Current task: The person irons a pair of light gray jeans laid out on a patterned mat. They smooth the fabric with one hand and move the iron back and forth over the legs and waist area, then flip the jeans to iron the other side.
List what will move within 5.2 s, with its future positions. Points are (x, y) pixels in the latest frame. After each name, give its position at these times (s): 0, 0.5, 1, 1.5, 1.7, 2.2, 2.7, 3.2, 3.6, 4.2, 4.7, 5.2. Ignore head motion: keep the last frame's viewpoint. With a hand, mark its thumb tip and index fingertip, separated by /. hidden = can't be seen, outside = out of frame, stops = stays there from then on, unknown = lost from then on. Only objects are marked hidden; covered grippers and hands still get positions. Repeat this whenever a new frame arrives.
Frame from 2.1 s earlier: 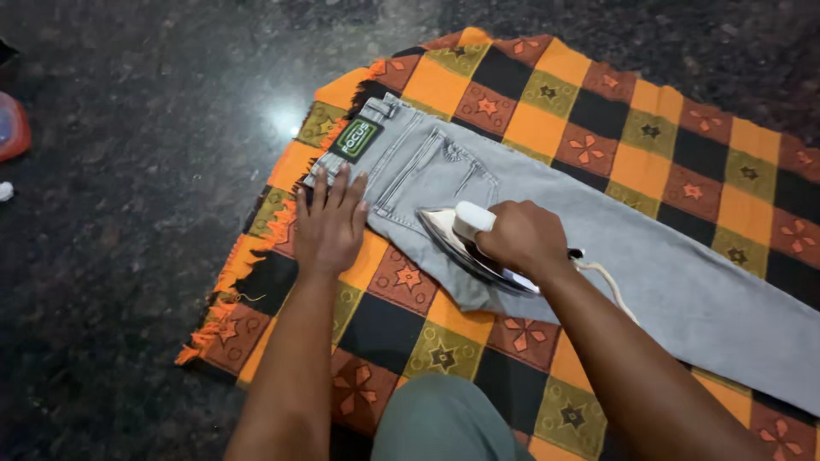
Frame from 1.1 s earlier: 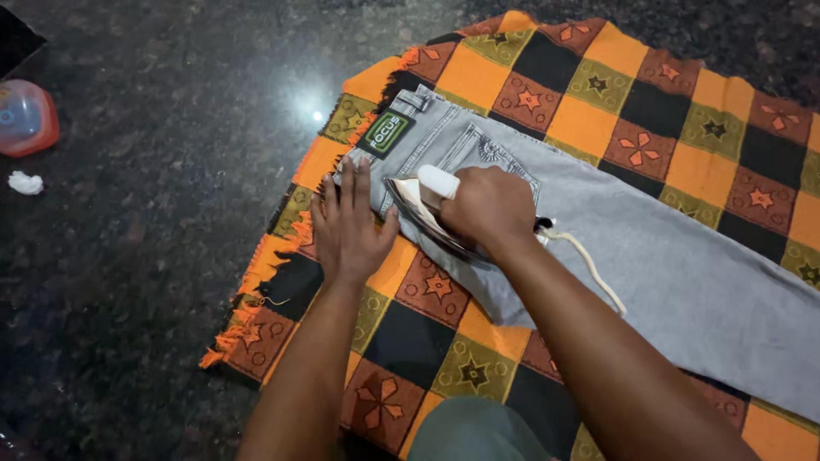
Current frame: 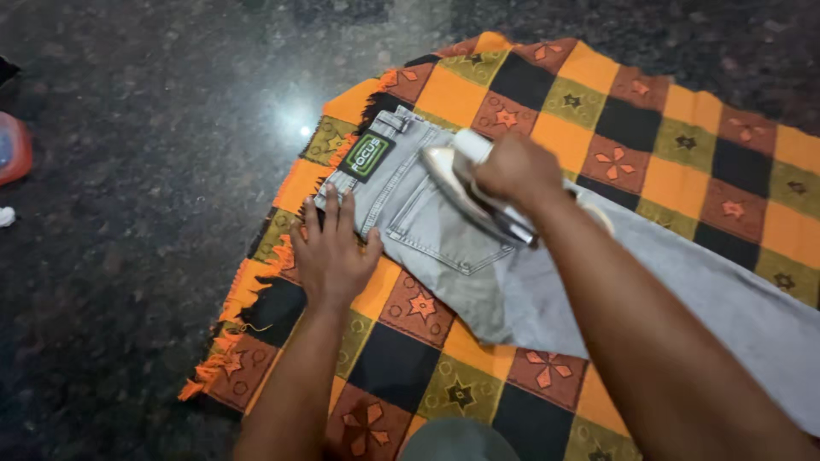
white electric iron: (478, 192) (456, 222) (472, 210) (459, 271) (487, 282) (581, 318) (744, 382) outside outside outside outside outside
light gray jeans: (615, 262) (615, 262) (615, 262) (615, 262) (615, 262) (615, 262) (615, 262) (615, 262) (615, 262) (615, 262) (615, 262) (614, 294)
left hand: (372, 229)/(344, 193) (372, 228)/(346, 190) (369, 226)/(346, 188) (365, 220)/(350, 190) (368, 221)/(351, 190) (372, 223)/(356, 190) (374, 225)/(360, 192) (350, 230)/(340, 208) (386, 240)/(382, 218) (444, 269)/(440, 214) (381, 264)/(383, 210) (423, 187)/(448, 143)
right hand: (477, 166)/(497, 162) (456, 205)/(472, 198) (458, 190)/(485, 190) (463, 256)/(474, 253) (476, 266)/(502, 270) (594, 311)/(590, 303) (755, 384)/(752, 374) outside outside outside outside outside

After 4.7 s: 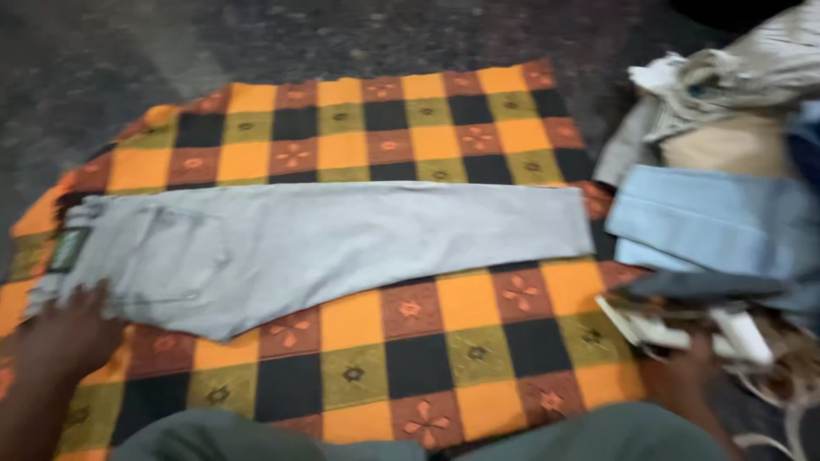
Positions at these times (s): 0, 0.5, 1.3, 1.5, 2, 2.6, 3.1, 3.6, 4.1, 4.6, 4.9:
white electric iron: (692, 318) (645, 330) (654, 312) stops
light gray jeans: (307, 243) (320, 239) (321, 215) (317, 193) (296, 190) (267, 227) (262, 247) (297, 236) (270, 210) (249, 205) (249, 205)
left hand: (125, 323)/(99, 277) (128, 239)/(133, 192) (113, 186)/(121, 161) (122, 155)/(130, 133) (79, 158)/(87, 154) outside/(26, 331) (4, 394)/(50, 362) (163, 134)/(167, 121) (137, 103)/(128, 102) (202, 225)/(185, 192) (176, 266)/(154, 231)
right hand: (712, 305)/(732, 293) (521, 245)/(519, 211) (494, 163)/(497, 164) (480, 144)/(475, 132) (459, 155)/(455, 148) (487, 287)/(484, 281) (499, 281)/(492, 281) (473, 136)/(465, 123) (466, 113)/(468, 104) (370, 173)/(375, 153) (353, 227)/(358, 218)

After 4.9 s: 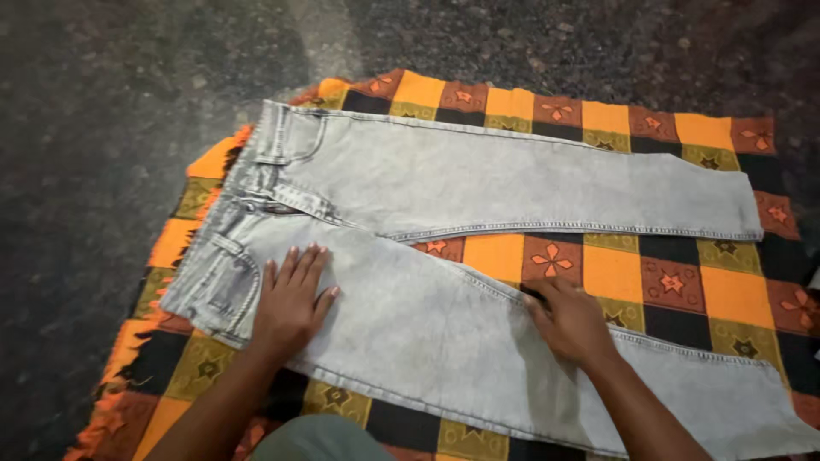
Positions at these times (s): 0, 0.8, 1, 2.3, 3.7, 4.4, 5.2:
white electric iron: outside outside outside outside outside outside (648, 399)
light gray jeans: (410, 237) (394, 232) (391, 227) (416, 205) (429, 222) stops
left hand: (336, 295)/(322, 252) (352, 418)/(381, 384) (358, 422)/(384, 383) (356, 106)/(352, 70) (385, 274)/(345, 231) outside outside/(459, 384)
right hand: (529, 303)/(530, 287) (432, 221)/(403, 207) (430, 246)/(403, 205) (640, 136)/(652, 99) (631, 373)/(655, 330) outside (675, 452)/(673, 412)

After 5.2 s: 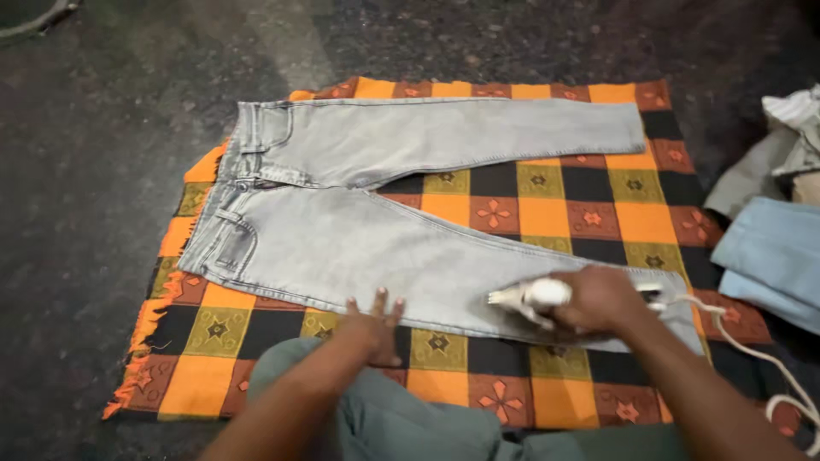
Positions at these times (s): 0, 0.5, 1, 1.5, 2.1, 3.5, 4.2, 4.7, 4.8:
white electric iron: (564, 303) (529, 306) (509, 305) (494, 303) (467, 293) (434, 283) (440, 266) (448, 283) (450, 271)
left hand: (395, 361)/(402, 297) (396, 367)/(403, 295) (398, 372)/(403, 295) (363, 299)/(375, 276) (310, 287)/(273, 255) (311, 284)/(280, 254) stops
right hand: (551, 305)/(553, 283) (525, 306)/(525, 293) (508, 305)/(508, 293) (492, 302)/(491, 288) (465, 290)/(466, 276) (430, 280)/(439, 268) (432, 258)/(446, 249) (439, 273)/(452, 263) (437, 256)/(461, 248)

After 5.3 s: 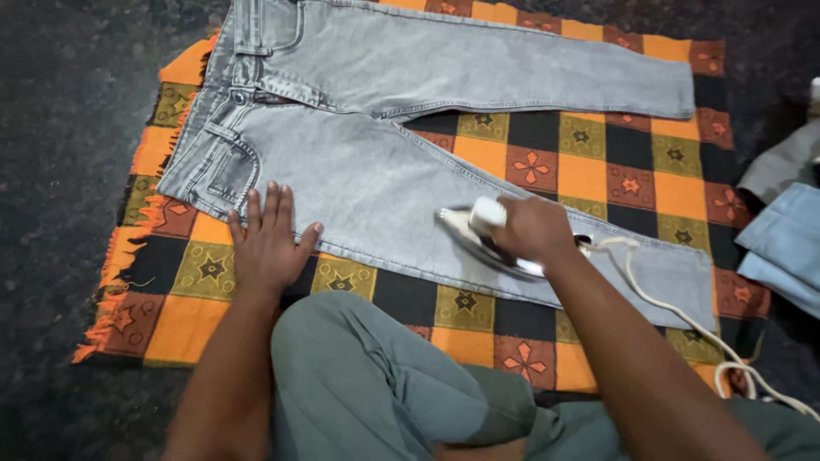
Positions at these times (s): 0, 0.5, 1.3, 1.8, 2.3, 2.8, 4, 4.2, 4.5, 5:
white electric iron: (500, 239) (535, 276) (603, 285) outside (755, 308) (716, 306) (716, 311) (713, 300) (704, 310) (689, 310)
left hand: (319, 227)/(284, 188) (415, 269)/(397, 218) (451, 276)/(422, 221) (445, 279)/(418, 224) (446, 279)/(420, 225) (545, 258)/(543, 217) (538, 254)/(529, 216) stops
right hand: (495, 224)/(497, 211) (535, 267)/(529, 255) (601, 293)/(594, 269) outside (772, 282)/(770, 271) (717, 286)/(721, 275) (719, 284)/(727, 280) (717, 272)/(721, 270) (711, 285)/(710, 281) (698, 287)/(704, 282)

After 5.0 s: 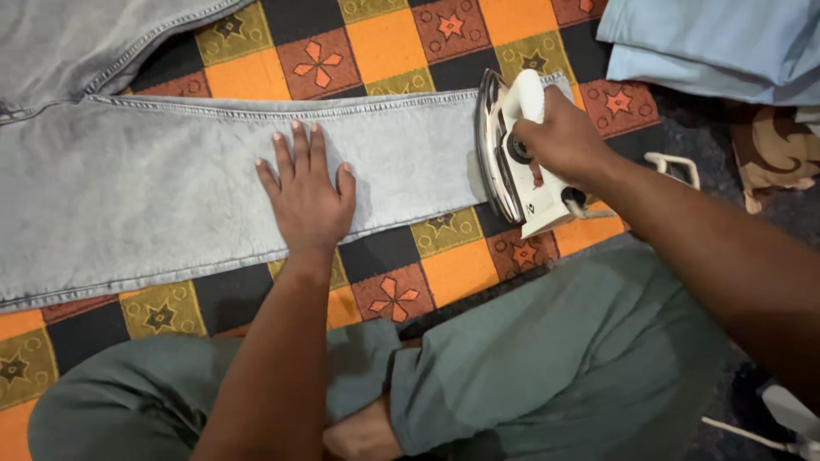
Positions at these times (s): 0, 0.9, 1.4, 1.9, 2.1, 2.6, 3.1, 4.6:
white electric iron: (523, 156) (498, 148) (481, 142) (467, 148) (465, 168) (445, 171) (428, 168) (380, 158)
left hand: (346, 167)/(314, 126) (341, 166)/(309, 125) (340, 165)/(307, 123) (310, 174)/(281, 129) (309, 174)/(281, 129) (308, 173)/(281, 130) (302, 173)/(280, 131) (277, 189)/(271, 141)
right hand: (521, 126)/(530, 116) (488, 118)/(500, 109) (469, 109)/(482, 101) (459, 112)/(469, 105) (458, 138)/(466, 127) (437, 141)/(447, 130) (414, 135)/(429, 125) (360, 126)/(378, 111)

